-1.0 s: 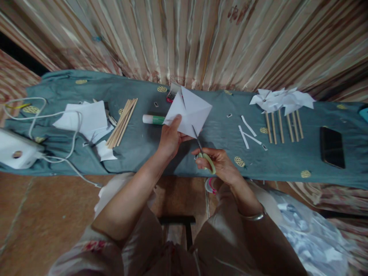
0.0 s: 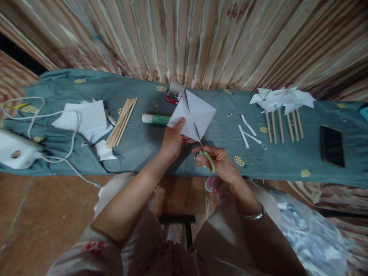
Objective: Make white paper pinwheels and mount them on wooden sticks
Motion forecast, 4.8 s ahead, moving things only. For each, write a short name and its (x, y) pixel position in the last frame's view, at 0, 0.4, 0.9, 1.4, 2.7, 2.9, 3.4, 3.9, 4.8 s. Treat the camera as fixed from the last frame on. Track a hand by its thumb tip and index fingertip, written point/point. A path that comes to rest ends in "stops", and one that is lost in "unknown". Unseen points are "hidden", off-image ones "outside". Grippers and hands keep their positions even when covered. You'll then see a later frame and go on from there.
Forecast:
white paper square with diagonal slits: (191, 116) (190, 117) (191, 117) (192, 119) (181, 113) (190, 122) (201, 139) (194, 127) (183, 116)
green-handled scissors: (202, 149) (202, 148) (202, 148) (202, 149) (206, 159) (226, 142) (230, 131) (223, 128) (198, 153)
left hand: (185, 118)/(190, 116) (187, 117)/(191, 117) (186, 118)/(191, 116) (186, 119)/(193, 117) (172, 112)/(174, 111) (182, 117)/(184, 119) (199, 128)/(198, 136) (205, 136)/(201, 130) (188, 129)/(181, 129)
right hand: (193, 159)/(194, 156) (194, 159)/(195, 155) (193, 158)/(194, 155) (192, 160)/(195, 155) (201, 173)/(201, 168) (216, 149)/(214, 146) (211, 141)/(218, 137) (205, 130)/(212, 131) (192, 166)/(192, 164)

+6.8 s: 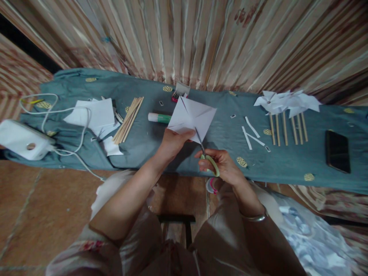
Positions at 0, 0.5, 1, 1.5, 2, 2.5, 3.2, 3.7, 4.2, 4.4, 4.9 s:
white paper square with diagonal slits: (192, 119) (195, 120) (194, 123) (194, 122) (195, 122) (192, 124) (199, 140) (198, 141) (194, 140) stops
green-handled scissors: (204, 152) (204, 151) (205, 151) (204, 151) (204, 152) (217, 150) (234, 133) (229, 127) (234, 134) stops
left hand: (195, 131)/(191, 131) (197, 134)/(192, 134) (198, 135)/(193, 133) (198, 135)/(193, 134) (197, 135)/(193, 134) (197, 134)/(193, 130) (199, 148)/(196, 146) (191, 147)/(197, 142) (192, 156)/(192, 142) (191, 157)/(191, 141) (187, 159)/(188, 145)
right hand: (196, 164)/(197, 161) (196, 166)/(199, 160) (196, 164)/(199, 160) (195, 163)/(198, 161) (194, 163)/(197, 160) (213, 155)/(218, 146) (236, 142)/(240, 132) (222, 137)/(218, 132) (198, 139)/(193, 137) (190, 132)/(193, 127) (189, 126)/(191, 120)

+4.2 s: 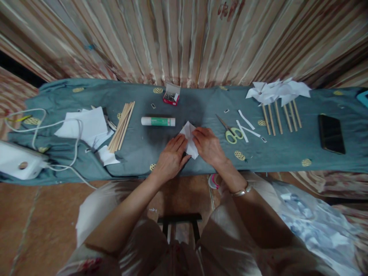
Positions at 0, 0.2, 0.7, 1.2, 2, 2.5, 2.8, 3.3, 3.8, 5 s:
green and white glue stick: (159, 121) (159, 121) (159, 121) (159, 121) (163, 120) (199, 128) (215, 123) (212, 125) (203, 130) (199, 130)
white glue stick cap: (145, 121) (145, 121) (145, 121) (145, 121) (150, 126) (182, 136) (164, 131) (169, 130) stops
left hand: (190, 156)/(189, 142) (189, 157)/(188, 141) (185, 160)/(185, 145) (175, 156)/(176, 141) (156, 126)/(156, 119) (192, 132)/(187, 135) (172, 131)/(168, 132) (168, 135)/(172, 122) (189, 153)/(192, 146) (196, 160)/(195, 147)
right hand: (194, 138)/(189, 137) (185, 132)/(188, 126) (184, 125)/(185, 120) (187, 118)/(188, 118) (194, 120)/(192, 118) (195, 125)/(191, 128) (216, 114)/(211, 125) (200, 128)/(204, 126) (192, 137)/(196, 134) (189, 138)/(195, 137)

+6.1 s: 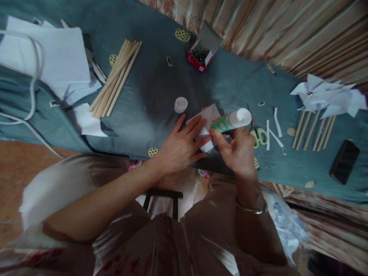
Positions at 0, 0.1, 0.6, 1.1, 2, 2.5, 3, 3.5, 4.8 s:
white paper square with diagonal slits: (207, 127) (207, 127) (207, 127) (206, 127) (207, 127) (206, 127) (206, 128) (209, 128) (211, 136)
green and white glue stick: (228, 122) (228, 122) (229, 116) (225, 118) (231, 121) (229, 117) (224, 119) (250, 116) (240, 113)
white glue stick cap: (181, 104) (181, 104) (181, 104) (181, 104) (181, 104) (181, 104) (181, 104) (181, 104) (206, 112)
left hand: (205, 156)/(210, 138) (205, 156)/(210, 138) (204, 155)/(209, 138) (204, 156)/(209, 140) (204, 157)/(210, 139) (203, 157)/(209, 140) (203, 156)/(209, 139) (204, 155)/(210, 139) (210, 122)/(201, 109)
right hand: (212, 130)/(217, 125) (212, 130)/(217, 124) (212, 124)/(217, 122) (209, 126)/(214, 124) (213, 129)/(219, 124) (212, 124)/(216, 122) (208, 128)/(214, 128) (230, 119)/(234, 121) (246, 107)/(237, 114)

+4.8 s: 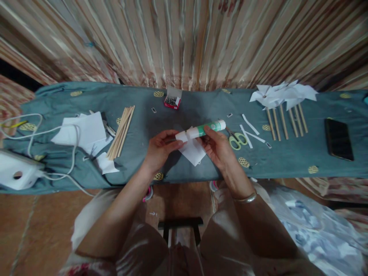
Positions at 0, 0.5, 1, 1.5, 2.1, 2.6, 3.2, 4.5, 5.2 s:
green and white glue stick: (206, 130) (204, 130) (200, 132) (191, 135) (166, 134) stops
white glue stick cap: (181, 136) (182, 137) (182, 139) (173, 142) (153, 141) stops
left hand: (185, 142)/(179, 135) (186, 142)/(180, 135) (188, 145)/(179, 138) (184, 145)/(179, 136) (161, 142)/(158, 132) (188, 159)/(191, 157) (193, 166)/(195, 165) stops
right hand: (205, 126)/(205, 131) (203, 127)/(203, 131) (196, 131)/(195, 134) (185, 134)/(185, 137) (205, 145)/(201, 143) (209, 153)/(201, 149) (201, 165)/(199, 161) (198, 159)/(197, 158) (197, 159)/(193, 155)

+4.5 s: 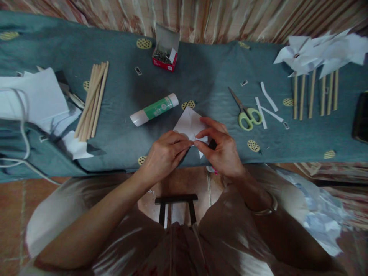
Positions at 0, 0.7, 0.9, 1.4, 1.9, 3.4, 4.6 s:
left hand: (189, 148)/(194, 145) (190, 147)/(194, 145) (189, 147)/(194, 146) (189, 147)/(193, 145) (182, 142)/(187, 139) (182, 139)/(187, 136) (184, 136)/(189, 135)
right hand: (197, 141)/(196, 140) (196, 141)/(191, 136) (198, 142)/(190, 138) (201, 145)/(187, 137) (214, 135)/(203, 124) (201, 143)/(189, 132) (198, 146)/(187, 138)

